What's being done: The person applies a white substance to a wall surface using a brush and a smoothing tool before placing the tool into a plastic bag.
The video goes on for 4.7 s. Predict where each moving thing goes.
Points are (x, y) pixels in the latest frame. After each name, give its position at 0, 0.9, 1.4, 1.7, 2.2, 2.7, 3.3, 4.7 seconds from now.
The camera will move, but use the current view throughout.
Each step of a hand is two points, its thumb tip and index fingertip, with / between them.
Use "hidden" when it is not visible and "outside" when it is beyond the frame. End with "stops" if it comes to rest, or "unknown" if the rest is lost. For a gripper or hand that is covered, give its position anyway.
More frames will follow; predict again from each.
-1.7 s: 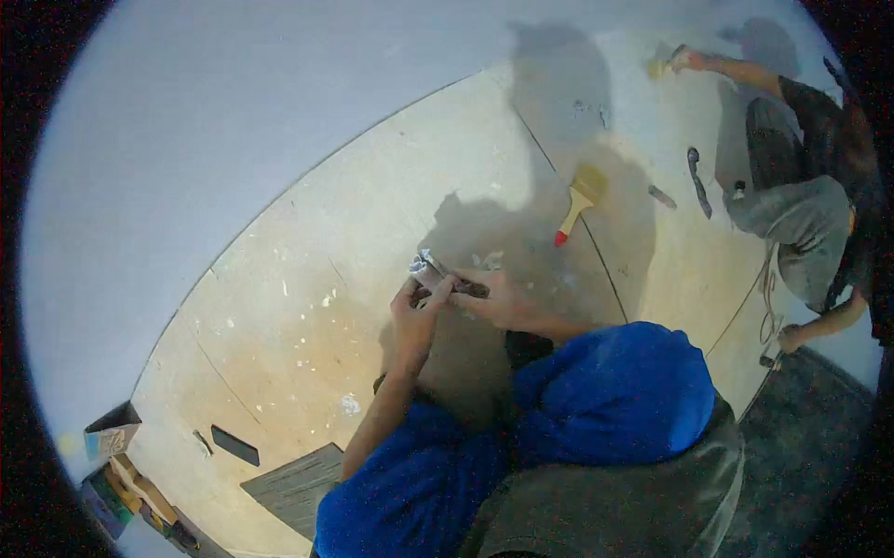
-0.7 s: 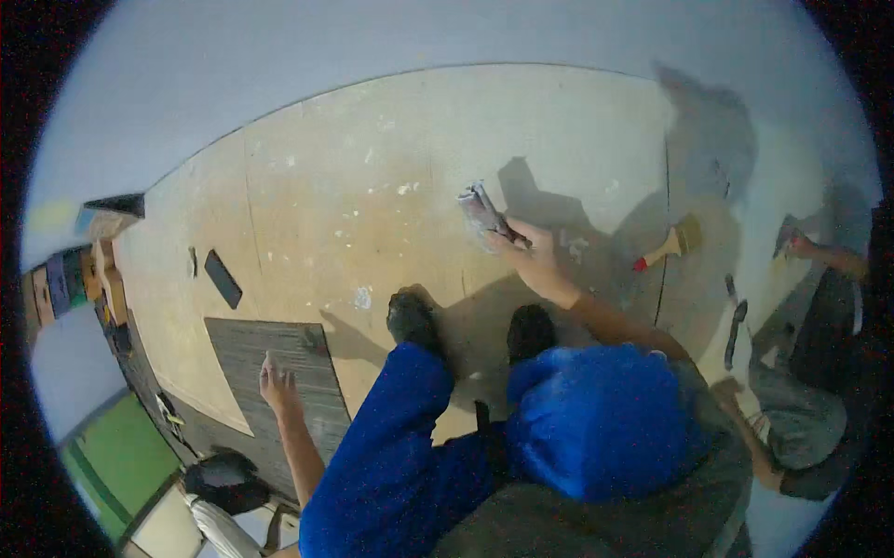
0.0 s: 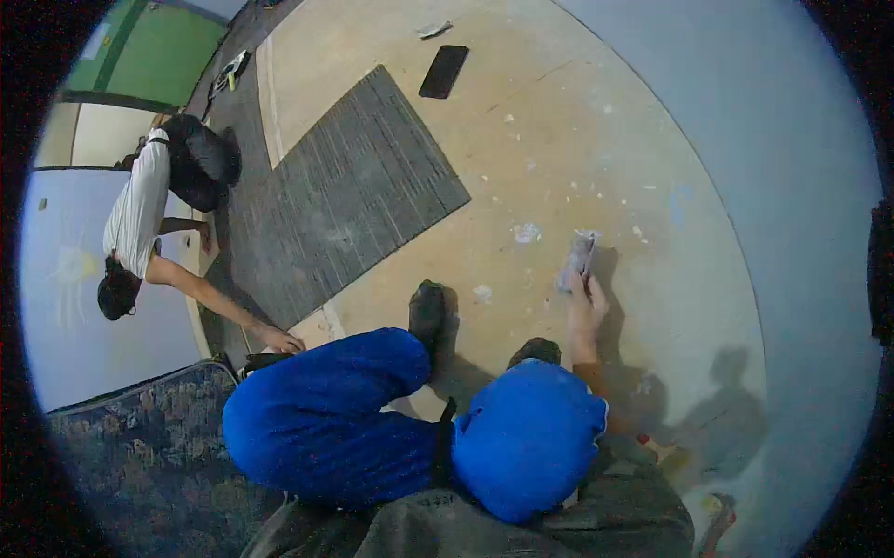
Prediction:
paint-stained metal scraper: (580, 262) (601, 274) (610, 277) (612, 279) (608, 271) (462, 102) (424, 165) (523, 155)
black plastic bag: (264, 363) (264, 363) (264, 363) (264, 363) (264, 363) (264, 363) (286, 367) (538, 154)
left hand: (337, 357)/(332, 350) (424, 329)/(422, 322) (434, 301)/(434, 295) (435, 294)/(436, 288) (409, 281)/(414, 276) (385, 245)/(391, 242) (246, 358)/(236, 342) (490, 125)/(496, 119)
right hand: (575, 278)/(577, 271) (594, 292)/(602, 281) (595, 291)/(606, 282) (595, 290)/(607, 281) (593, 279)/(598, 278) (459, 108)/(469, 112) (425, 178)/(430, 176) (511, 169)/(530, 164)

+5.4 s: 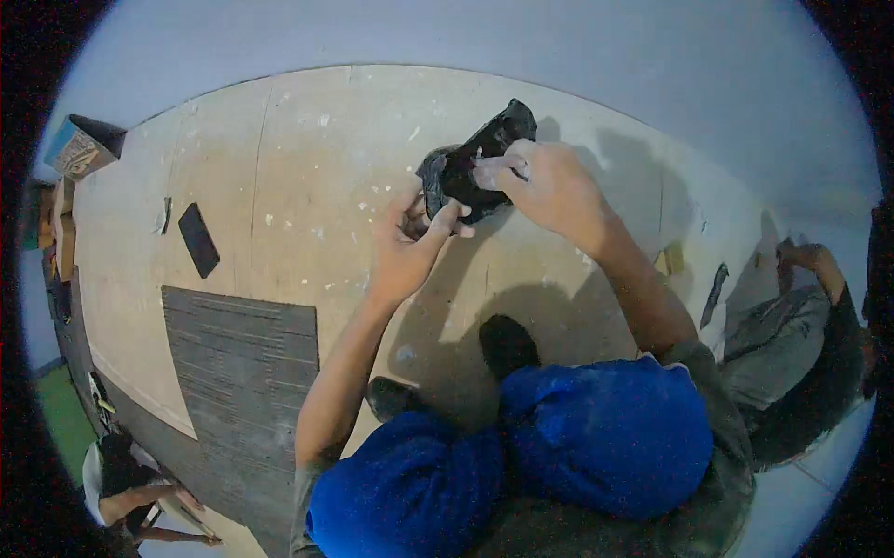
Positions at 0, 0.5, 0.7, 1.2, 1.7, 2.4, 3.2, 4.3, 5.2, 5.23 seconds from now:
paint-stained metal scraper: (496, 172) (474, 151) (477, 150) (484, 158) (477, 160) (495, 162) (523, 160) hidden (538, 164) (542, 164)
black plastic bag: (469, 167) (473, 182) (468, 186) (467, 185) (466, 185) (477, 168) (492, 165) (501, 171) (494, 163) (496, 161)
left hand: (454, 209)/(455, 191) (450, 241)/(433, 174) (438, 247)/(428, 177) (434, 258)/(432, 193) (434, 261)/(431, 190) (441, 231)/(434, 166) (325, 207)/(313, 152) (207, 222)/(187, 235) (211, 233)/(184, 243) (211, 233)/(184, 241)
right hand: (499, 167)/(520, 171) (488, 158)/(496, 150) (475, 163)/(477, 150) (479, 159)/(477, 145) (487, 164)/(475, 144) (507, 155)/(499, 140) (532, 151)/(535, 142) (564, 186)/(549, 159) (562, 152)/(561, 143) (565, 152)/(564, 142)

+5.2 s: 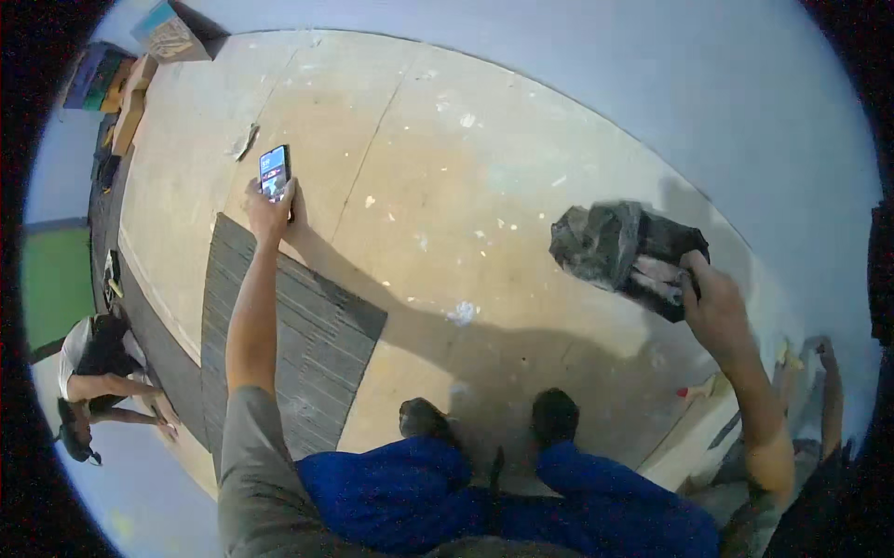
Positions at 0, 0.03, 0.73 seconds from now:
paint-stained metal scraper: (661, 276) (664, 278) (792, 343)
black plastic bag: (622, 254) (624, 252) (757, 329)
left hand: (293, 182)/(259, 179) (293, 182)/(259, 177) (286, 171)/(248, 154)
right hand: (685, 277)/(688, 267) (688, 277)/(690, 267) (803, 357)/(806, 351)

